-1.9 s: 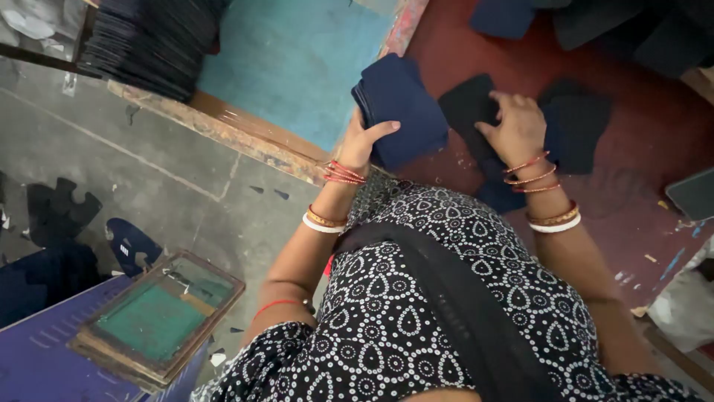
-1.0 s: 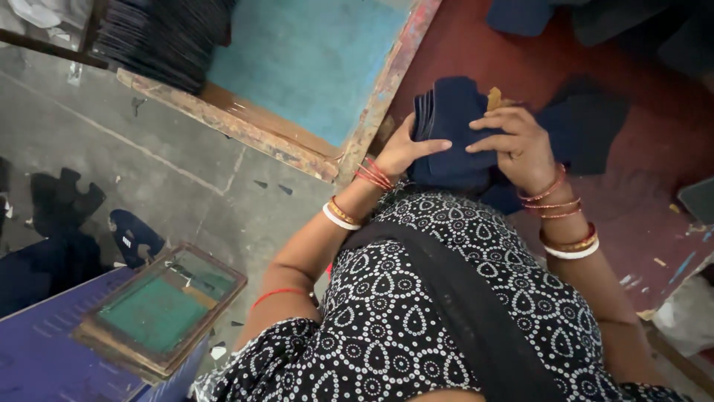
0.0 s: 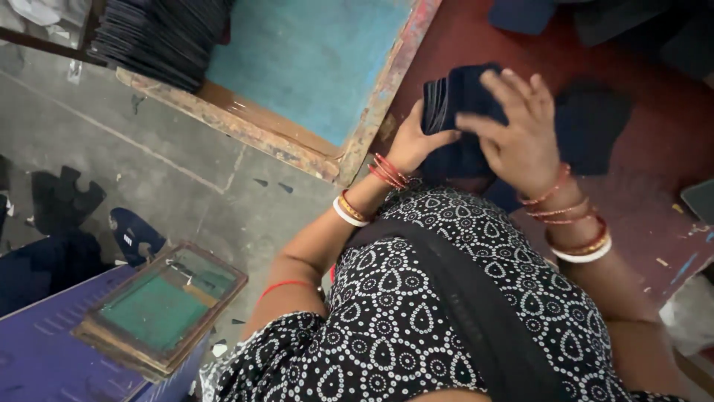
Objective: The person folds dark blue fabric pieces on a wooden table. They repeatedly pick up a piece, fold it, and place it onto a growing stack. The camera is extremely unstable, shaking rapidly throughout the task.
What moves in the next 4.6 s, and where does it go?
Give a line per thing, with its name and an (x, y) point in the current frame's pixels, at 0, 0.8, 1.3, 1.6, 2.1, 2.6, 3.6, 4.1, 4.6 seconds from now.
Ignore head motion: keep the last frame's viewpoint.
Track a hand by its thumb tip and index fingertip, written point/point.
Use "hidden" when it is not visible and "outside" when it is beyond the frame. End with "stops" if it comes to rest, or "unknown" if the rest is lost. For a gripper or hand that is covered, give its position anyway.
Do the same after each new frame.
thick stack of navy fabric pieces: (452, 125) (438, 116) (441, 113) (456, 117) (457, 116) (458, 118) (447, 111) (446, 107) (424, 105)
navy fabric piece: (474, 112) (443, 114) (446, 111) hidden hidden hidden hidden hidden hidden
navy fabric piece: (580, 132) (538, 129) (538, 142) (532, 98) (466, 111) (467, 113) hidden hidden hidden
black fabric piece: (602, 106) (602, 106) (602, 106) (590, 106) (576, 107) (593, 105) (453, 102) hidden hidden
left hand: (456, 136)/(439, 100) (434, 124)/(415, 100) (437, 122)/(420, 100) (457, 125)/(431, 102) (451, 129)/(427, 103) (450, 127)/(431, 105) (446, 127)/(430, 101) (436, 116)/(424, 94) (413, 120)/(411, 90)
right hand: (485, 130)/(462, 118) (528, 177)/(532, 156) (556, 134)/(563, 115) (548, 120)/(570, 66) (553, 114)/(583, 85) (623, 104)/(629, 109) (465, 161)/(456, 129) outside (557, 133)/(530, 120)

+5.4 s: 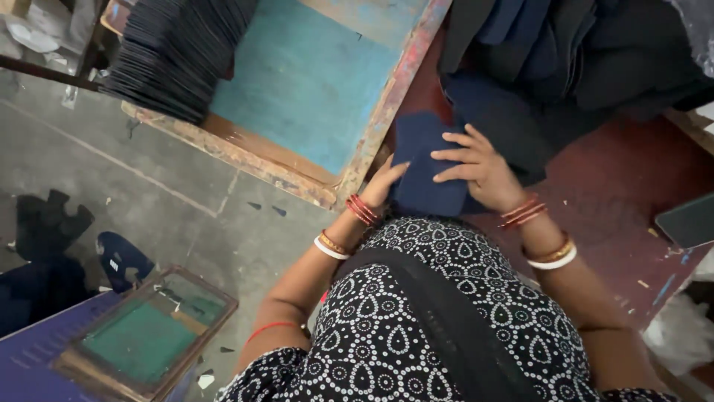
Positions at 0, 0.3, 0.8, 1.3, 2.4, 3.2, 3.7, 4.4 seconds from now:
navy fabric piece with black back: hidden hidden hidden (520, 148) (552, 158) (546, 201) (620, 158) (429, 155)
left hand: (408, 165)/(414, 149) (415, 174)/(405, 150) (413, 170)/(406, 148) (411, 172)/(402, 146) (413, 164)/(401, 145) (413, 167)/(403, 142) (413, 164)/(399, 140) (417, 169)/(409, 141)
right hand: (467, 173)/(439, 182) (466, 161)/(441, 155) (489, 157)/(500, 115) (554, 164)/(536, 159) (525, 168)/(586, 145) (558, 173)/(543, 171) (632, 177)/(654, 141) (534, 171)/(553, 132)

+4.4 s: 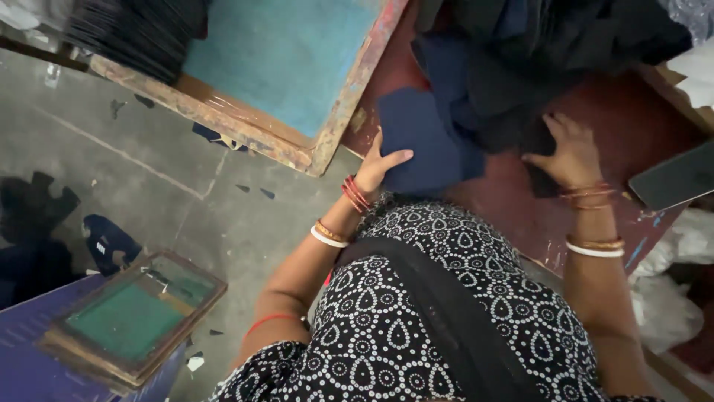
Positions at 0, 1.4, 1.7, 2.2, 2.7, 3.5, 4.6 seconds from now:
thick stack of navy fabric pieces: (419, 142) (499, 138) (505, 133) (499, 132) (490, 139) (504, 155) (509, 151)
left hand: (409, 155)/(400, 125) (477, 176)/(475, 91) (498, 169)/(494, 77) (487, 172)/(484, 86) (471, 174)/(481, 95) (470, 191)/(488, 115) (472, 197)/(482, 124)
right hand: (527, 156)/(547, 116) (498, 184)/(537, 110) (543, 148)/(543, 95) (526, 148)/(548, 93) (518, 157)/(567, 94) (463, 195)/(538, 139) (466, 197)/(519, 155)

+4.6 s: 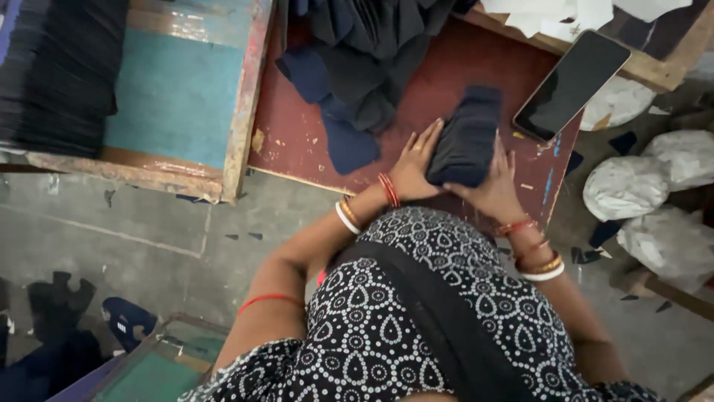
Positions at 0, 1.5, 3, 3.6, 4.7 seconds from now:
thick stack of navy fabric pieces: (465, 140) (220, 40) (146, 68) stops
left hand: (450, 191)/(438, 121) (222, 156)/(176, 135) (256, 1)/outside (426, 161)/(426, 125) (346, 156)/(354, 158)
right hand: (447, 193)/(483, 140) (268, 85)/(272, 26) (414, 81)/(413, 76) (466, 139)/(493, 109) (404, 174)/(394, 149)

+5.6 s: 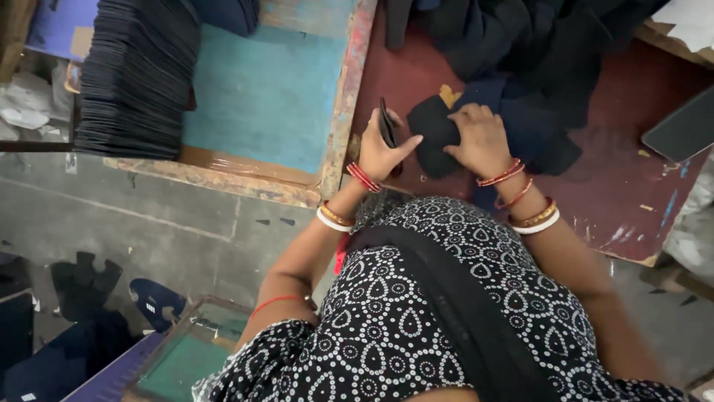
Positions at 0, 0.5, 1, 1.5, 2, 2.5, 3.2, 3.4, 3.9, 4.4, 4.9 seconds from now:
small stack of navy fabric pieces: (388, 130) (391, 134) (402, 143) (406, 139) (393, 140) (397, 139) (420, 136) (402, 132) (410, 133) (414, 134) (428, 135)
black fabric piece: (435, 136) (396, 132) hidden hidden hidden hidden hidden hidden hidden hidden hidden
black fabric piece: hidden (438, 112) (408, 141) (406, 139) hidden hidden hidden hidden hidden hidden hidden
navy fabric piece: hidden hidden (470, 112) (473, 112) (396, 139) hidden hidden hidden hidden hidden hidden
navy fabric piece: hidden hidden hidden hidden (476, 108) (475, 112) (480, 127) (483, 124) (458, 136) (422, 134) hidden
left hand: (419, 138)/(393, 117) (419, 131)/(398, 109) (405, 131)/(413, 118) (399, 138)/(417, 105) (405, 127)/(406, 108) (422, 138)/(404, 120) (438, 147)/(416, 110) (429, 147)/(408, 117) (432, 148)/(414, 112) (429, 133)/(419, 110) (440, 135)/(441, 115)
right hand: (447, 153)/(449, 120) (431, 157)/(421, 141) (434, 173)/(409, 144) (468, 130)/(497, 99) (449, 142)/(459, 134) (471, 139)/(465, 123) (506, 136)/(508, 96) (507, 131)/(519, 117) (464, 153)/(470, 114) (448, 153)/(448, 128) (451, 169)/(450, 138)

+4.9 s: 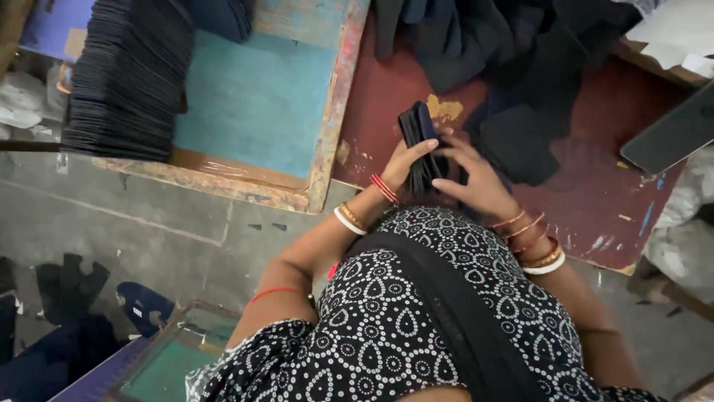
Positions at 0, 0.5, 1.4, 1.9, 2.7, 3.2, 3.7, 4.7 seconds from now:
small stack of navy fabric pieces: (422, 145) (435, 157) (438, 157) (473, 173) (487, 186) (415, 146) (430, 139) (411, 137)
navy fabric piece with black back: (515, 140) (515, 138) (513, 136) (495, 173) (504, 182) (425, 140) hidden hidden
navy fabric piece: hidden hidden (499, 119) (499, 119) (499, 119) (490, 152) (442, 138) (416, 133)
left hand: (433, 146)/(436, 127) (436, 174)/(432, 130) (435, 176)/(439, 130) (455, 198)/(479, 149) (465, 206)/(499, 159) (424, 147)/(426, 124) (424, 145)/(431, 135) (412, 149)/(402, 131)
right hand: (444, 179)/(443, 150) (510, 168)/(546, 151) (517, 169)/(547, 135) (497, 148)/(485, 156) (506, 165)/(509, 150) (504, 157)/(518, 153) (442, 162)/(460, 124) (496, 133)/(530, 91)

